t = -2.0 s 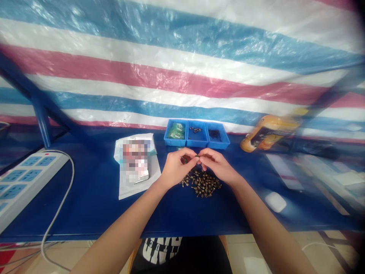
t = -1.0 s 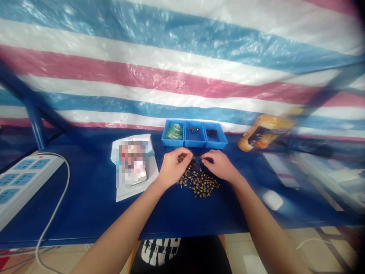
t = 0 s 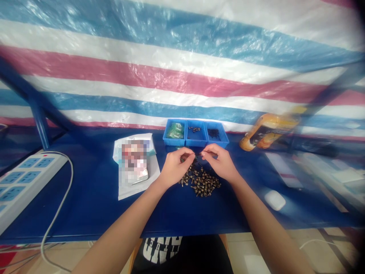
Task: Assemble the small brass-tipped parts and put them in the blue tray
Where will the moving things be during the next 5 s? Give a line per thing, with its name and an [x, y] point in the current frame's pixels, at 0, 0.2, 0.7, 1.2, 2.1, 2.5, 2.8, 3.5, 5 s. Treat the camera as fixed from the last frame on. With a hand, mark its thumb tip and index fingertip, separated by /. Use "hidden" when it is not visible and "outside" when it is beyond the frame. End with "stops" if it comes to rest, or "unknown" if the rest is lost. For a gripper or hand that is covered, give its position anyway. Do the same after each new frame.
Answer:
small green plastic packet: hidden hidden [180, 149] [180, 149] [180, 149] [180, 149] [183, 150] [188, 154] [177, 133]
small black part: [200, 154] [202, 152] [211, 146] hidden hidden hidden hidden hidden hidden
small black part: hidden hidden hidden hidden [202, 154] [198, 155] [209, 145] hidden hidden
left hand: [194, 156]/[196, 157] [196, 157]/[197, 156] [197, 158]/[198, 158] [193, 155]/[195, 157] [197, 158]/[197, 156] [197, 158]/[197, 156] [195, 156]/[196, 154] [182, 154]/[187, 152] [187, 150]/[189, 151]
right hand: [203, 153]/[204, 153] [205, 150]/[209, 159] [212, 145]/[213, 146] [202, 156]/[199, 155] [203, 153]/[206, 155] [200, 154]/[199, 161] [210, 144]/[208, 150] [198, 160]/[192, 155] [177, 138]/[176, 136]

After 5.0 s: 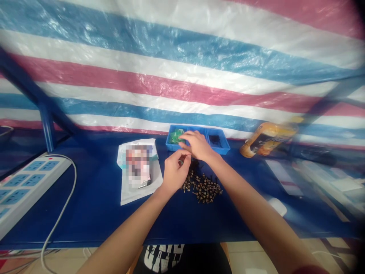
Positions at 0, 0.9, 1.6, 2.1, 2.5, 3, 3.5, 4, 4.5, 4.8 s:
small green plastic packet: hidden hidden [185, 149] [190, 147] [191, 155] [178, 138] stops
left hand: [190, 156]/[192, 157] [194, 162]/[197, 162] [180, 150]/[176, 142] [188, 152]/[187, 151] [186, 155]/[191, 152] [186, 155]/[190, 153] [189, 157]/[193, 156] [174, 152]/[181, 151] [185, 158]/[192, 159] [184, 159]/[192, 159]
right hand: [180, 144]/[179, 141] [185, 160]/[182, 160] [190, 144]/[186, 143] [201, 138]/[191, 152] [193, 150]/[193, 152] [176, 138]/[176, 135] [175, 141]/[175, 146] [202, 163]/[192, 161] [197, 164]/[190, 163] [197, 165]/[192, 163]

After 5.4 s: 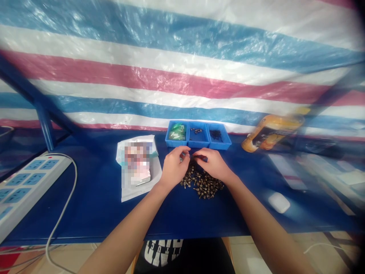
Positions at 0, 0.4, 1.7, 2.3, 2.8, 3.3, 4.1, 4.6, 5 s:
small black part: hidden [194, 157] [198, 152] [198, 150] hidden hidden hidden hidden hidden
small black part: hidden hidden hidden hidden hidden [195, 154] [211, 143] hidden hidden
left hand: [187, 155]/[192, 151] [192, 159]/[195, 158] [188, 151]/[189, 150] [188, 150]/[188, 149] [187, 150]/[187, 149] [193, 155]/[194, 154] [190, 153]/[191, 151] [191, 155]/[193, 154] [192, 156]/[193, 154]
right hand: [198, 159]/[191, 158] [197, 160]/[190, 161] [200, 153]/[204, 150] [201, 150]/[199, 152] [221, 137]/[218, 141] [196, 155]/[196, 157] [212, 142]/[211, 145] [201, 159]/[199, 158] [200, 158]/[200, 161]

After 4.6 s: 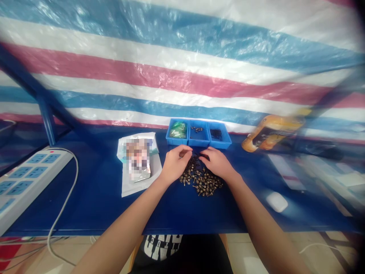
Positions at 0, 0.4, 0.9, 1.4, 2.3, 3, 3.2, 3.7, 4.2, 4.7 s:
small black part: hidden hidden [197, 153] [196, 152] [215, 139] hidden hidden hidden hidden hidden
left hand: [191, 153]/[193, 151] [192, 153]/[194, 152] [197, 157]/[198, 153] [195, 154]/[196, 155] stops
right hand: [201, 157]/[199, 156] [200, 156]/[200, 159] [197, 154]/[197, 154] [198, 154]/[195, 148] [217, 138]/[217, 143] [204, 160]/[198, 159] [203, 159]/[198, 160] [204, 161]/[197, 160] [203, 160]/[197, 161] [200, 161]/[197, 162]

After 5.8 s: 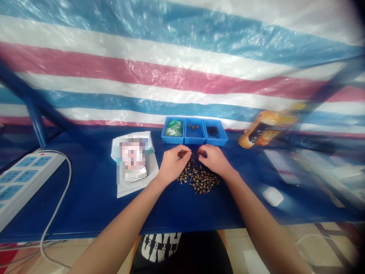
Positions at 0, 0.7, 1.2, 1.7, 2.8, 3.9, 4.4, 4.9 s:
small black part: hidden hidden [197, 153] [197, 153] [196, 150] [199, 146] hidden hidden
right hand: [202, 155]/[198, 155] [201, 155]/[197, 155] [202, 154]/[199, 154] [202, 154]/[199, 154] [199, 149]/[198, 152] [200, 147]/[200, 147] [197, 157]/[196, 157] [200, 155]/[195, 153]

